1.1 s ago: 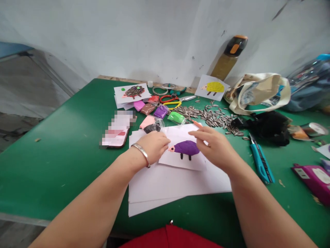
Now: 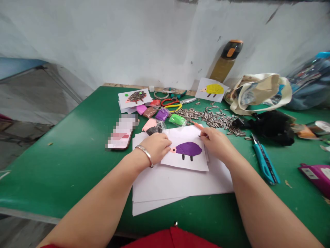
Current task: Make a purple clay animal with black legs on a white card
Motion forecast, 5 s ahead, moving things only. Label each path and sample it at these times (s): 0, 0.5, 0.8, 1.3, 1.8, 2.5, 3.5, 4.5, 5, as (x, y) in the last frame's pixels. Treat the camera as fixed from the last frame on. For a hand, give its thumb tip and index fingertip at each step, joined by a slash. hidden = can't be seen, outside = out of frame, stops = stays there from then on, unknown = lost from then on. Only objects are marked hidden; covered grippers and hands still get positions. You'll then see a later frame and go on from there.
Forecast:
left hand: (170, 147)/(167, 152) (170, 146)/(168, 150) (169, 143)/(169, 146) (171, 145)/(174, 148) (169, 149)/(174, 152) (162, 152)/(176, 152) (168, 153)/(175, 153) (174, 150)/(174, 154) (173, 151)/(173, 155)
right hand: (203, 136)/(202, 139) (204, 131)/(198, 128) (201, 132)/(197, 126) (202, 135)/(198, 133) stops

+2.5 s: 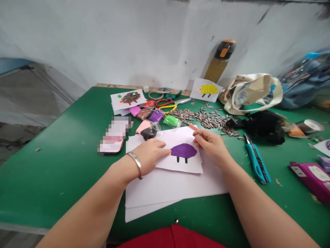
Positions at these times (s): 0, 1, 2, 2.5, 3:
left hand: (156, 155)/(170, 154) (161, 156)/(169, 156) (167, 153)/(167, 156) (166, 154)/(167, 158) (164, 158)/(166, 158)

